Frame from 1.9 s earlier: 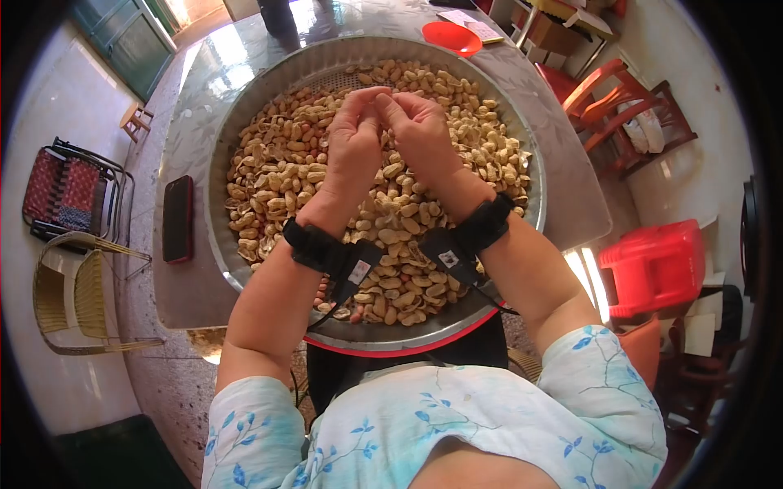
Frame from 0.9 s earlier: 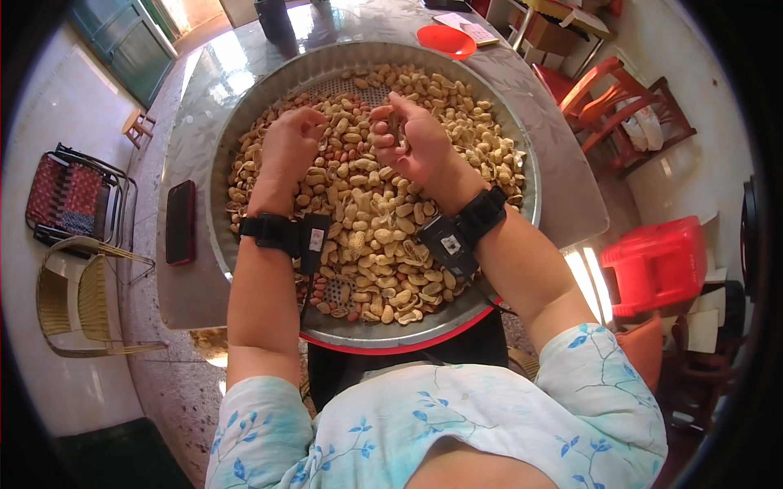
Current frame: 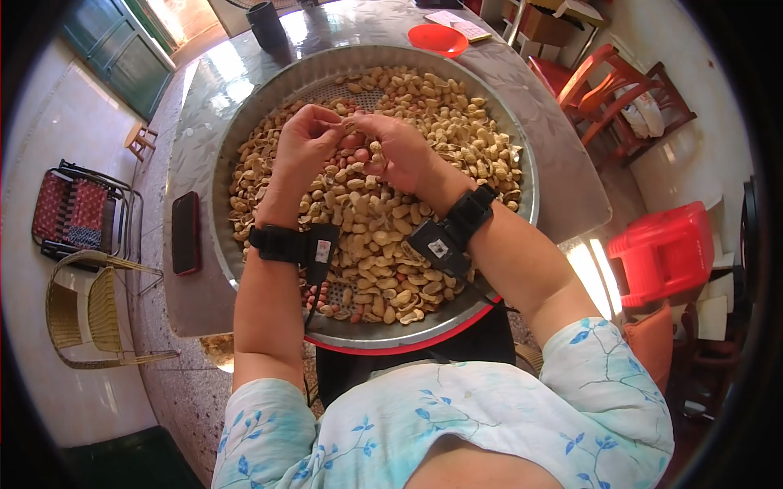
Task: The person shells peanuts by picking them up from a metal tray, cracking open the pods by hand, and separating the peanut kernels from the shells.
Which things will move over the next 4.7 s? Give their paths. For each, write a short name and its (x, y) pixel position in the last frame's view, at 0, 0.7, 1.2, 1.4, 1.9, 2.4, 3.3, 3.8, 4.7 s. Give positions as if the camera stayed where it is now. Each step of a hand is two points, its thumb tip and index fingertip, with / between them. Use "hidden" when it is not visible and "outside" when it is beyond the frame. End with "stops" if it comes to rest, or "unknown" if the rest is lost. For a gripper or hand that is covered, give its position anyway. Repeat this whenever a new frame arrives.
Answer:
handful of empty peanut shells: (373, 145) (374, 144) (365, 156) (367, 152) (368, 152) (362, 151) (390, 120) (380, 141) hidden
peanut shell piece: hidden (282, 135) (353, 126) hidden hidden hidden hidden hidden hidden
left hand: (338, 124)/(339, 119) (279, 132)/(280, 122) (326, 115)/(333, 101) (299, 134)/(297, 120) (311, 124)/(312, 120) (329, 112)/(332, 109) (346, 111)/(347, 102) (347, 117)/(348, 105) (354, 119)/(355, 118)
right hand: (363, 111)/(353, 120) (364, 113)/(356, 121) (368, 105)/(342, 133) (377, 102)/(344, 130) (377, 101)/(345, 130) (373, 106)/(341, 128) (396, 89)/(375, 98) (363, 111)/(355, 120) (359, 127)/(357, 128)

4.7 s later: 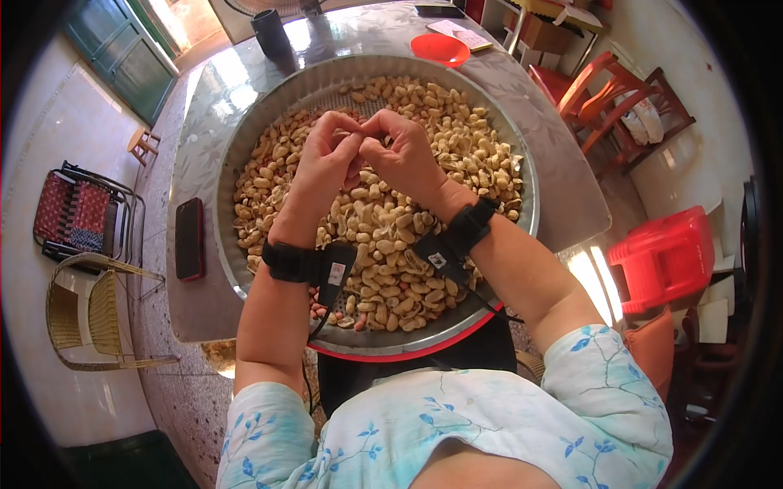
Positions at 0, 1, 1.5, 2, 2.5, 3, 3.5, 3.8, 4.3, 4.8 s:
handful of empty peanut shells: hidden (387, 154) (406, 132) (381, 157) (377, 155) (369, 157) (372, 154) (373, 152) (376, 149) hidden
tan peanut pod: hidden hidden hidden (344, 126) (360, 127) (364, 132) (354, 125) (349, 122) hidden hidden
left hand: (359, 129)/(361, 129) (336, 120)/(342, 120) (345, 171)/(343, 162) (330, 118)/(337, 114) (360, 126)/(355, 125) (358, 127)/(369, 120) (342, 120)/(357, 109) (335, 117)/(348, 109) (348, 132)/(374, 132) (346, 124)/(366, 121)
right hand: (364, 138)/(362, 138) (379, 120)/(368, 131) (407, 93)/(391, 105) (365, 125)/(362, 131) (369, 120)/(362, 128) (369, 127)/(360, 135) (366, 120)/(355, 122) (371, 121)/(360, 116) (358, 140)/(352, 135) (327, 154)/(330, 114)

